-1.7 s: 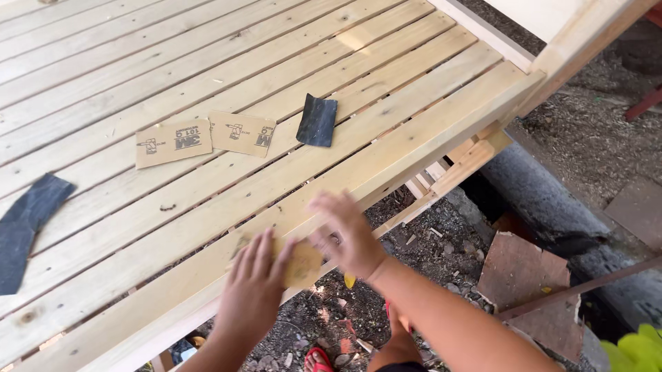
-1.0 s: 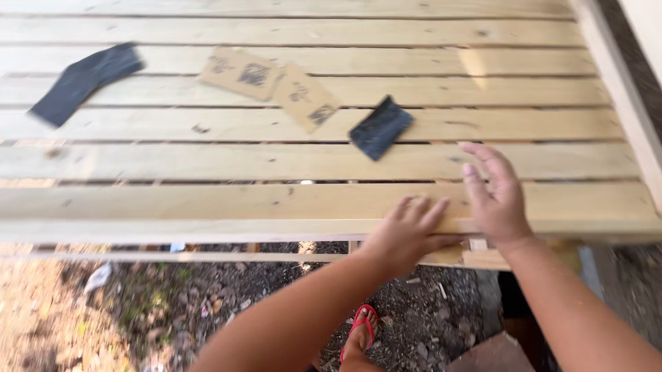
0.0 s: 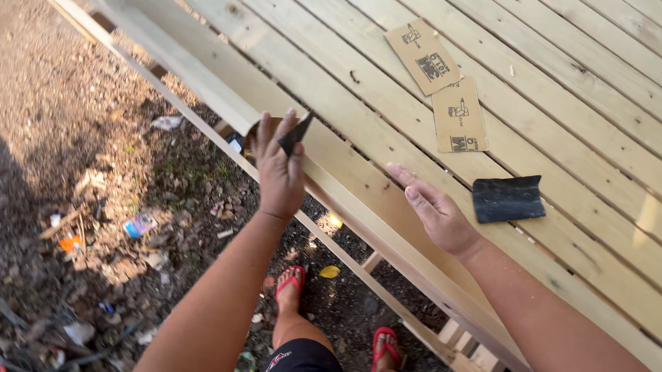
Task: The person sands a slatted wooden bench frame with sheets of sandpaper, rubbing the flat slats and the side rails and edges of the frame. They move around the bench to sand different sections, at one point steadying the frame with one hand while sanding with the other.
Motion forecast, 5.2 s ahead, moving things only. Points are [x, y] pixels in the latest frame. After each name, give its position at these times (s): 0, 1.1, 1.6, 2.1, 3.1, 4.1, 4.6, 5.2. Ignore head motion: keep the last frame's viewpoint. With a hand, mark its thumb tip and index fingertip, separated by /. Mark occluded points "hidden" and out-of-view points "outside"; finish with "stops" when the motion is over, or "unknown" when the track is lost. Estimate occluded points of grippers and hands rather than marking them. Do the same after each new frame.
folded sandpaper piece, tan with black grit side: [283, 136] [478, 312] [399, 230] [345, 187] [501, 315] [409, 232] [370, 200] [342, 167]
left hand: [298, 140]/[299, 116] [471, 290]/[425, 276] [383, 231]/[366, 211] [331, 184]/[357, 168] [468, 295]/[435, 268] [390, 227]/[358, 207] [355, 194]/[322, 176] [327, 153]/[286, 144]
right hand: [411, 191]/[392, 174] [465, 246]/[435, 219] [462, 256]/[434, 223] [466, 258]/[438, 224] [470, 256]/[440, 223] [488, 264]/[433, 223] [496, 266]/[431, 229] [498, 268]/[431, 230]

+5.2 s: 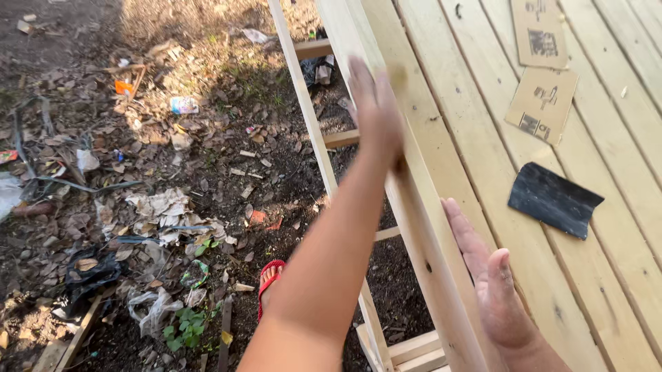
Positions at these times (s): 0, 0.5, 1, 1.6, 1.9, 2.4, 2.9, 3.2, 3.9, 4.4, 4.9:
folded sandpaper piece, tan with black grit side: [395, 103] [417, 159] outside [426, 233] [377, 106] [368, 90] [400, 185] [365, 90] [341, 35] [376, 74] [362, 50]
left hand: [390, 76]/[356, 54] [413, 133]/[371, 107] outside [408, 213]/[403, 203] [359, 92]/[387, 99] [349, 73]/[375, 84] [372, 139]/[399, 139] [343, 70]/[372, 83] [333, 29]/[325, 27] [375, 73]/[352, 45] [373, 49]/[334, 24]
right hand: [507, 250]/[448, 207] [518, 198]/[474, 160] [430, 114]/[423, 103] [434, 100]/[426, 91] [432, 102]/[432, 93] [433, 104]/[430, 95] [434, 109]/[428, 100] [431, 105]/[427, 99] [420, 110]/[423, 100] [439, 120]/[426, 108] [430, 121]/[426, 102]

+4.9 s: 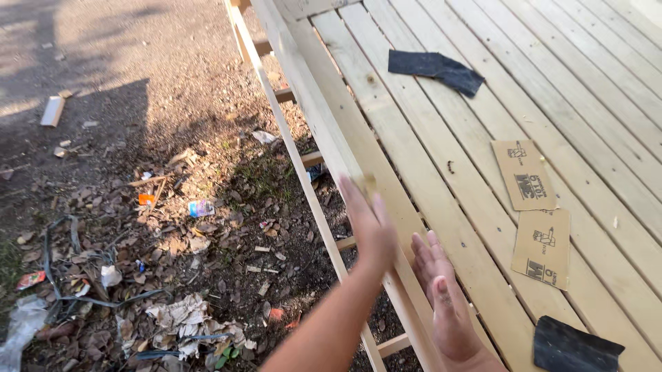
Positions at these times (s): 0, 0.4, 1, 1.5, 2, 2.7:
folded sandpaper piece, tan with black grit side: [369, 192] [345, 149] [317, 99] [285, 30] [311, 64] [316, 97]
left hand: [379, 193]/[341, 172] [397, 241]/[363, 206] [320, 100]/[296, 64] [279, 14]/outside [310, 64]/[291, 43] [308, 92]/[300, 81]
right hand: [443, 274]/[433, 234] [462, 260]/[443, 227] [373, 168]/[371, 147] [337, 113]/[345, 104] [361, 137]/[362, 125] [345, 141]/[356, 122]

